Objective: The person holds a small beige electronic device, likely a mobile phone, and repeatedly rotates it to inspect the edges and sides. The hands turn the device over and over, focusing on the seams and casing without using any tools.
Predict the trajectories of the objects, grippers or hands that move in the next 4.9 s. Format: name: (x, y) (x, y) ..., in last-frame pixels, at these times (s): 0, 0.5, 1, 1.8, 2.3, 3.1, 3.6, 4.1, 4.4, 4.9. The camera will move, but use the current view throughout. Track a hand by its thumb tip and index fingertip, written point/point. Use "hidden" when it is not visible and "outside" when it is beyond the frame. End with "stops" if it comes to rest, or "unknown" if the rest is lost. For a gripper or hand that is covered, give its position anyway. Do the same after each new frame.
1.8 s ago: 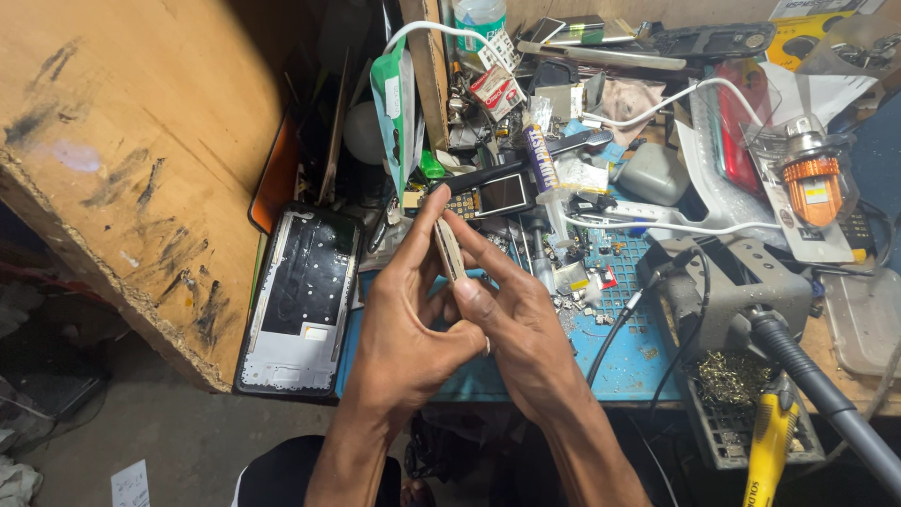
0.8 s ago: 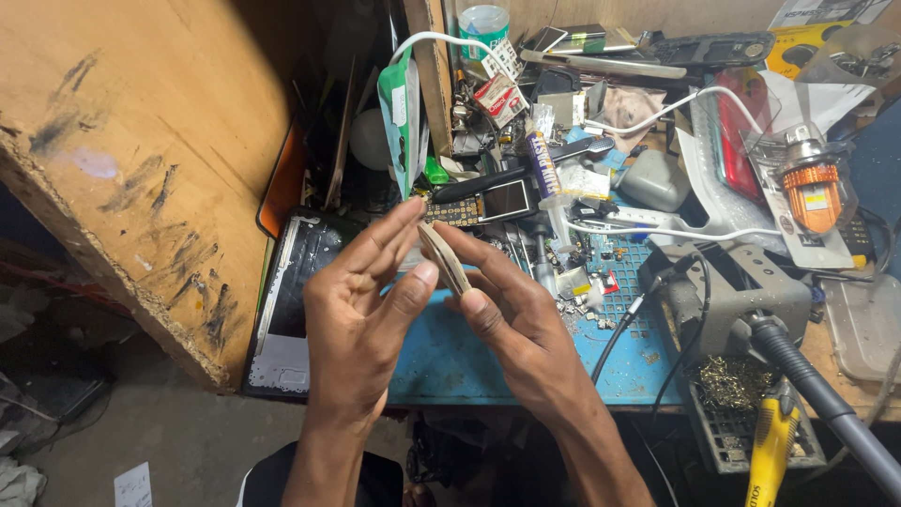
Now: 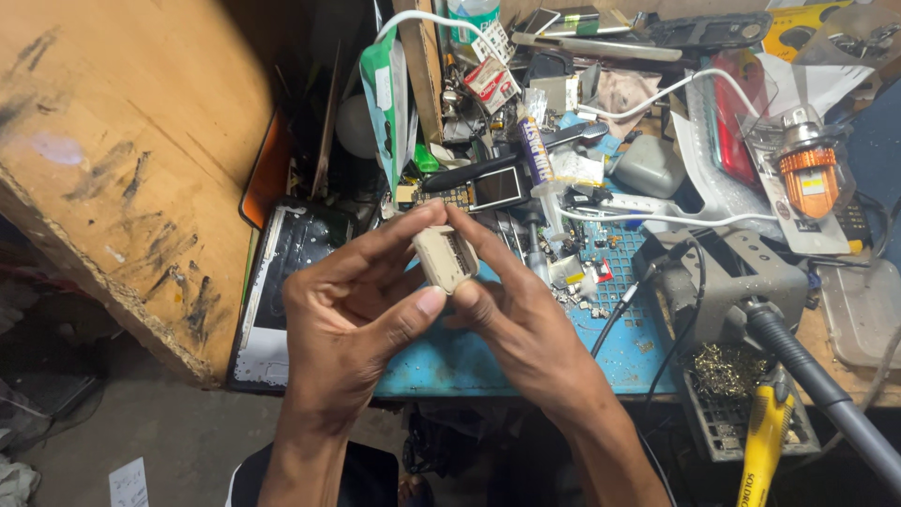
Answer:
beige keypad mobile phone: (446, 261) (473, 306) (475, 312) (495, 317) (491, 302) (484, 273) (481, 266) (466, 265) (468, 269) (475, 270)
left hand: (439, 299)/(426, 219) (468, 350)/(474, 257) (462, 344)/(471, 247) (487, 341)/(436, 279) (484, 344)/(455, 277) (474, 343)/(428, 256) (482, 340)/(426, 254) (481, 324)/(420, 245) (484, 331)/(424, 239) (486, 338)/(431, 224)
right hand: (465, 281)/(449, 213) (494, 257)/(460, 245) (490, 258)/(461, 246) (492, 265)/(469, 248) (488, 293)/(472, 226) (461, 318)/(486, 204) (462, 312)/(472, 212) (483, 287)/(466, 222) (484, 282)/(463, 224) (485, 279)/(459, 219)

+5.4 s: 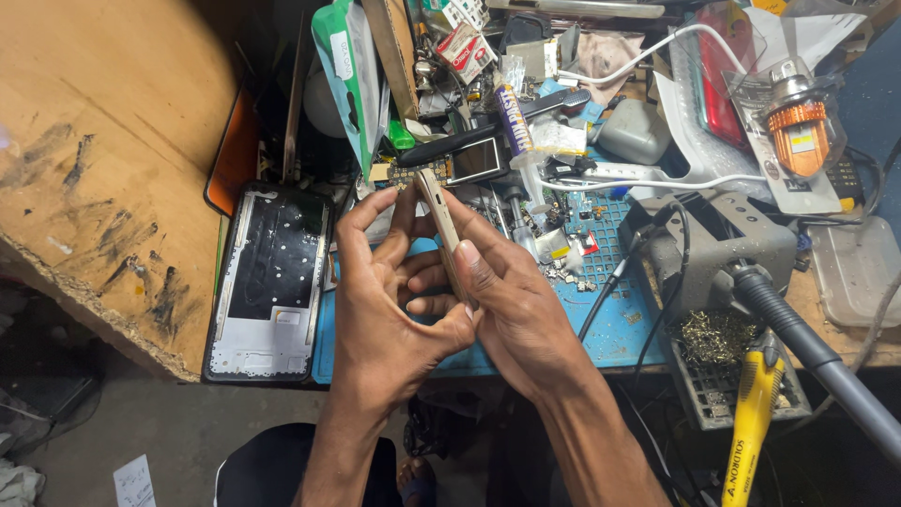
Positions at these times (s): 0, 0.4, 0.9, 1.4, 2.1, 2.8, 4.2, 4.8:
beige keypad mobile phone: (449, 242) (446, 242) (430, 243) (448, 254) (429, 262) (443, 262) (447, 259) (454, 257)
left hand: (478, 302)/(396, 193) (478, 298)/(386, 189) (469, 301)/(392, 171) (450, 273)/(411, 164) (407, 239)/(400, 183) (434, 244)/(426, 194) (450, 276)/(435, 190) (474, 306)/(438, 154)
right hand: (459, 248)/(425, 196) (445, 259)/(420, 194) (434, 263)/(413, 196) (463, 239)/(420, 196) (432, 266)/(410, 206) (471, 248)/(425, 214) (477, 232)/(427, 209) (468, 232)/(433, 185)

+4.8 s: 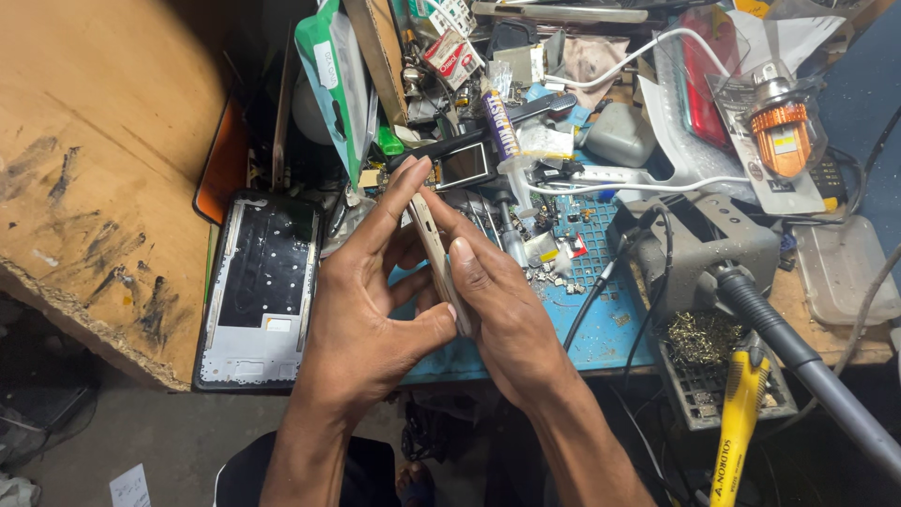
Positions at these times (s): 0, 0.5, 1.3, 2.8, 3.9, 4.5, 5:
beige keypad mobile phone: (441, 265) (442, 261) (420, 271) (420, 263) (414, 262) (419, 252) (411, 261)
left hand: (461, 313)/(423, 164) (465, 288)/(432, 174) (431, 319)/(423, 186) (422, 284)/(418, 173) (416, 274)/(408, 176) (410, 264)/(395, 170) (403, 250)/(384, 182)
right hand: (453, 241)/(420, 194) (453, 248)/(416, 200) (439, 328)/(420, 211) (421, 333)/(425, 188) (428, 326)/(411, 186) (435, 307)/(409, 174) (443, 314)/(394, 194)

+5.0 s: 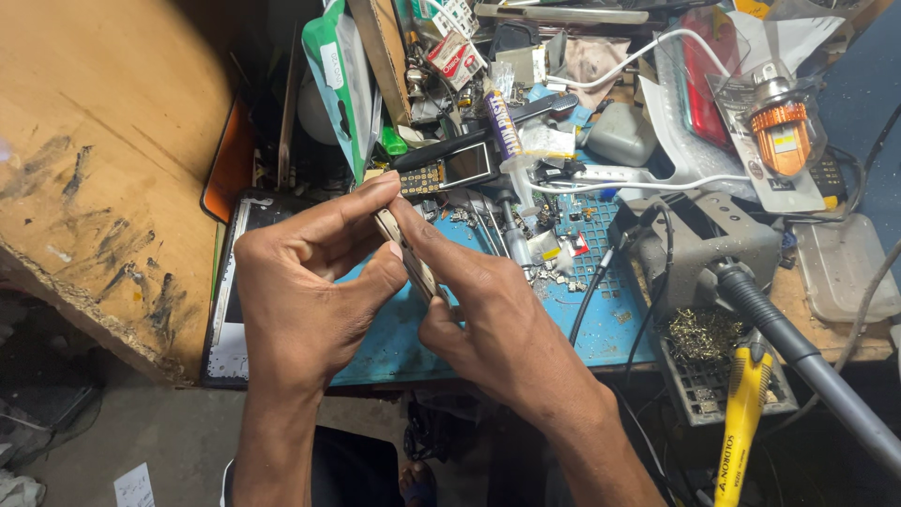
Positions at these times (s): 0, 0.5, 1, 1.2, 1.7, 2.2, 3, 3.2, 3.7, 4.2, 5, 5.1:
beige keypad mobile phone: (411, 256) (408, 266) (406, 264) (413, 265) (419, 252) (431, 256) (427, 267) (426, 262) (438, 246) (422, 262) stops
left hand: (403, 245)/(384, 179) (406, 237)/(401, 184) (407, 230)/(398, 178) (408, 236)/(410, 184) (435, 300)/(412, 216) (451, 309)/(410, 217) (455, 314)/(428, 231) (450, 311)/(422, 231) (413, 257)/(398, 203) (422, 281)/(389, 190) (435, 306)/(425, 202) (434, 307)/(423, 204)
right hand: (442, 308)/(395, 190) (439, 312)/(397, 195) (420, 311)/(420, 176) (418, 287)/(418, 187) (430, 267)/(445, 189) (426, 288)/(448, 189) (426, 295)/(437, 197) (433, 286)/(443, 189) (468, 237)/(468, 189) (424, 262)/(418, 201) (430, 286)/(419, 198) (440, 288)/(421, 196)

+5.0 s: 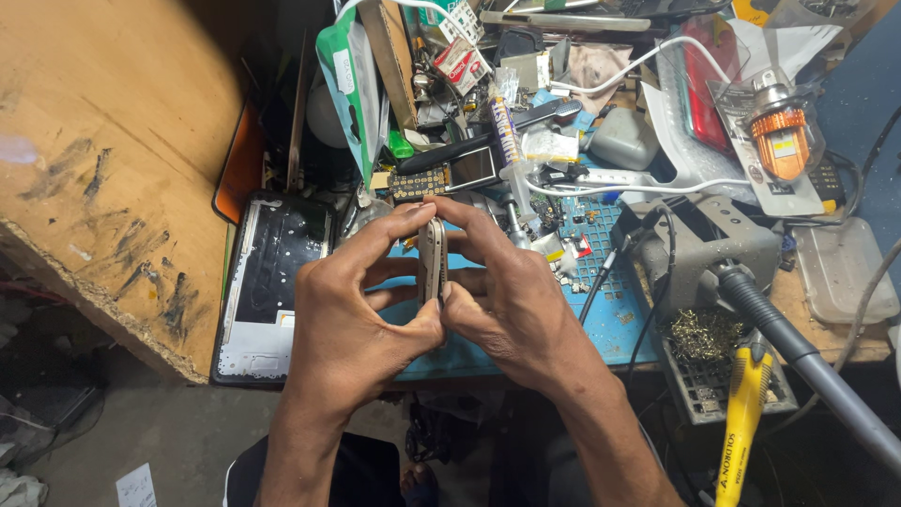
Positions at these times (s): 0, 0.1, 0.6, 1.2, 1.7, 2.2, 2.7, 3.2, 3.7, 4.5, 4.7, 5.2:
beige keypad mobile phone: (432, 269) (433, 269) (437, 264) (440, 265) (440, 252) (427, 263) (430, 271) (424, 261) (410, 257) (440, 247) (451, 250) (450, 245)
left hand: (443, 307)/(434, 205) (442, 308)/(432, 207) (457, 293)/(436, 204) (480, 290)/(434, 216) (449, 280)/(431, 205) (417, 273)/(399, 226) (432, 266)/(355, 235) (425, 262)/(354, 232) (367, 244)/(295, 202) (427, 291)/(402, 218) (451, 294)/(431, 233) (451, 289)/(427, 245)
right hand: (438, 287)/(428, 201) (448, 289)/(430, 199) (448, 276)/(437, 192) (449, 286)/(445, 200) (437, 271)/(439, 186) (435, 296)/(405, 206) (415, 315)/(398, 201) (418, 299)/(402, 192) (418, 300)/(416, 216) (467, 261)/(490, 189) (461, 257)/(482, 188) (452, 260)/(463, 182)

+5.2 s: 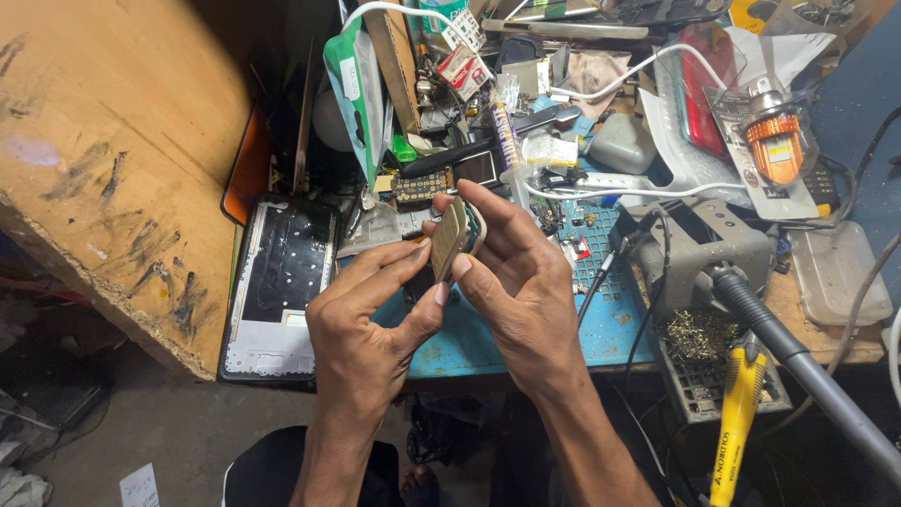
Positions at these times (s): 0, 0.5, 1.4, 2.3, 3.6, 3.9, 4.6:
beige keypad mobile phone: (449, 246) (444, 249) (437, 261) (417, 256) (425, 259) (426, 261) (434, 267)
left hand: (450, 290)/(427, 247) (445, 291)/(419, 224) (449, 281)/(431, 218) (430, 308)/(392, 198) (453, 289)/(391, 209) (453, 292)/(398, 211) (449, 298)/(417, 194)
right hand: (451, 261)/(462, 185) (437, 287)/(459, 195) (430, 298)/(437, 219) (452, 303)/(441, 216) (441, 285)/(423, 222) (437, 303)/(423, 225) (439, 325)/(433, 198)

